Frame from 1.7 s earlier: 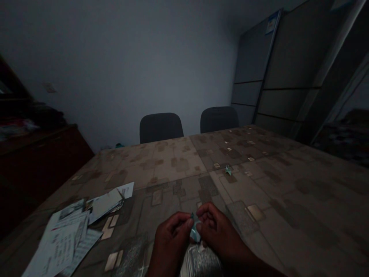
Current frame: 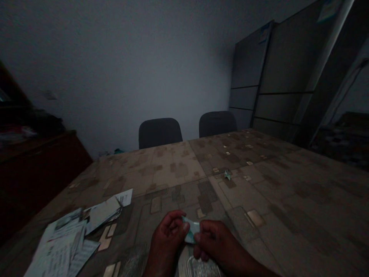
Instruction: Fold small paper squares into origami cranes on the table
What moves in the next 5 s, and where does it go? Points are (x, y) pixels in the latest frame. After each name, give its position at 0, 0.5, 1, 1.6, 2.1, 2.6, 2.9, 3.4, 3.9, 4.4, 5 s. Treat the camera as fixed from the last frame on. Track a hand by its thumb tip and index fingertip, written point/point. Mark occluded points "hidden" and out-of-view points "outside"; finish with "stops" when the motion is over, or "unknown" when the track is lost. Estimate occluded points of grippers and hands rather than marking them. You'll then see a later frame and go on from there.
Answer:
partly folded pale blue-green paper: (192, 231) (190, 228) (191, 229) (190, 221) (190, 232) (191, 238) (192, 240) (192, 243) (191, 244) (191, 246) (189, 247)
left hand: (188, 222)/(181, 216) (189, 222)/(179, 214) (188, 223)/(180, 216) (187, 220)/(187, 222) (187, 221)/(180, 212) (190, 227)/(188, 224) (190, 227)/(191, 225) (190, 231)/(191, 230) (190, 233)/(193, 233) (190, 237)/(192, 236) (191, 236)/(190, 235)
right hand: (192, 236)/(198, 242) (196, 243)/(196, 241) (196, 239)/(197, 228) (202, 227)/(198, 236) (202, 234)/(196, 223) (203, 239)/(194, 232) (202, 237)/(194, 236) (202, 239)/(194, 239) (205, 243)/(194, 244) (205, 246)/(195, 248) (195, 252)/(193, 256)

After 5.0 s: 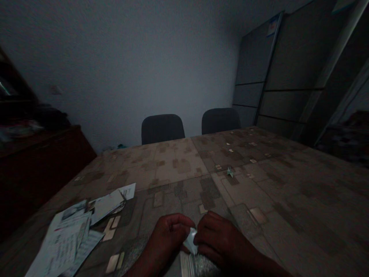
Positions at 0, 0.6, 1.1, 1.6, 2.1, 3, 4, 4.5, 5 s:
partly folded pale blue-green paper: (191, 242) (192, 245) (192, 242) (199, 240) (194, 231) (197, 228) (195, 230) (196, 227) (196, 234)
left hand: (193, 231)/(193, 230) (193, 233)/(194, 233) (192, 231)/(195, 232) (196, 234)/(198, 234) (191, 240)/(200, 218) (197, 238)/(200, 216) (197, 226)/(197, 216) (195, 232)/(196, 211) (197, 236)/(197, 212)
right hand: (197, 246)/(195, 250) (204, 248)/(195, 247) (206, 244)/(199, 247) (203, 228)/(202, 232) (205, 235)/(196, 230) (205, 229)/(196, 230) (203, 230)/(196, 234) (203, 230)/(197, 229) (203, 232)/(200, 234)

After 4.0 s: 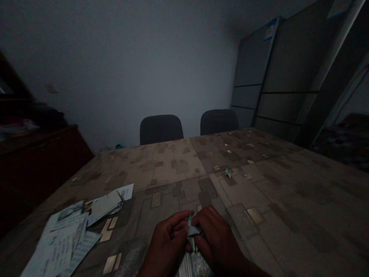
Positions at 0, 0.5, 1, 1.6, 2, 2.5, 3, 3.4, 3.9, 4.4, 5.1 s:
partly folded pale blue-green paper: (193, 230) (193, 227) (194, 234) (195, 235) (197, 241) (196, 246) (197, 244) (196, 246) (197, 245) (193, 229) (193, 233)
left hand: (195, 226)/(194, 216) (192, 232)/(194, 211) (194, 236)/(195, 213) (189, 220)/(195, 228) (195, 227)/(197, 230) (196, 234)/(197, 234) (196, 234)/(196, 234) (201, 233)/(195, 234) (198, 238)/(197, 238) (194, 237)/(193, 220) (191, 237)/(190, 203)
right hand: (201, 230)/(193, 234) (201, 230)/(195, 229) (201, 232)/(198, 234) (202, 229)/(199, 226) (204, 228)/(202, 232) (201, 234)/(199, 233) (199, 227)/(197, 234) (201, 233)/(198, 234) (198, 231)/(197, 239) (199, 235)/(196, 234) (199, 234)/(192, 236)

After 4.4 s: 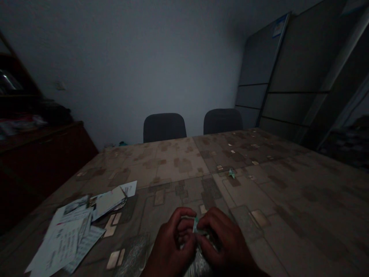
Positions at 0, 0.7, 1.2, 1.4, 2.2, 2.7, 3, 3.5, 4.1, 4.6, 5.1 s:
partly folded pale blue-green paper: (196, 229) (196, 233) (195, 231) (197, 234) (197, 238) (195, 234) (196, 233) (196, 236) (196, 244) (197, 248) (199, 248)
left hand: (197, 237)/(196, 220) (194, 236)/(193, 202) (194, 233)/(193, 200) (196, 228)/(196, 204) (195, 228)/(194, 226) (194, 225)/(190, 223) (196, 226)/(190, 220) (195, 225)/(190, 226) (196, 227)/(188, 229) (198, 231)/(190, 235) (198, 233)/(192, 233)
right hand: (202, 236)/(199, 234) (202, 234)/(195, 236) (199, 232)/(200, 234) (200, 230)/(200, 234) (200, 233)/(202, 228) (200, 227)/(203, 229) (197, 229)/(204, 230) (199, 226)/(203, 230) (200, 230)/(197, 220) (204, 235)/(200, 238) (202, 235)/(202, 232)

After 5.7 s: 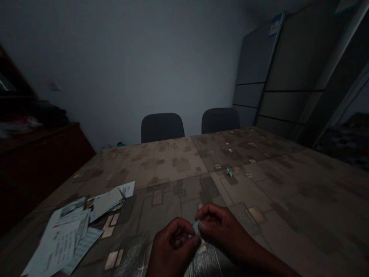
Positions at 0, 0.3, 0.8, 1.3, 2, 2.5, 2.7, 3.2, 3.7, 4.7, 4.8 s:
partly folded pale blue-green paper: (197, 229) (197, 227) (198, 230) (193, 226) (198, 234) (198, 230) (198, 232) (198, 231) (198, 231) (197, 237) (197, 238)
left hand: (198, 237)/(192, 239) (196, 236)/(194, 235) (196, 235)/(195, 242) (192, 227)/(187, 231) (200, 239)/(193, 234) unknown
right hand: (200, 227)/(199, 222) (204, 218)/(202, 217) (207, 233)/(207, 233) (204, 217)/(202, 216) (200, 223)/(202, 223) (206, 230)/(199, 230) (205, 232)/(203, 240) (202, 237)/(201, 227) (203, 227)/(203, 223) (196, 226)/(199, 226) (196, 225)/(199, 228)

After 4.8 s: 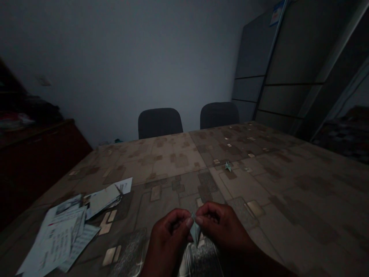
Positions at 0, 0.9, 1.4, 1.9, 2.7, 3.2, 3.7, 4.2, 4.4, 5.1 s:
partly folded pale blue-green paper: (195, 232) (196, 232) (188, 240) hidden hidden hidden (184, 233) (190, 231) (190, 234) (188, 234)
left hand: (194, 218)/(192, 224) (191, 216)/(190, 214) (184, 225)/(185, 229) unknown
right hand: (194, 220)/(197, 223) (197, 224)/(198, 226) (193, 246)/(193, 237) (201, 236)/(198, 241) (192, 227)/(186, 233) (191, 224)/(190, 231) (191, 225)/(188, 230) (189, 220)/(187, 223) (194, 224)/(188, 224) (190, 226)/(186, 222)

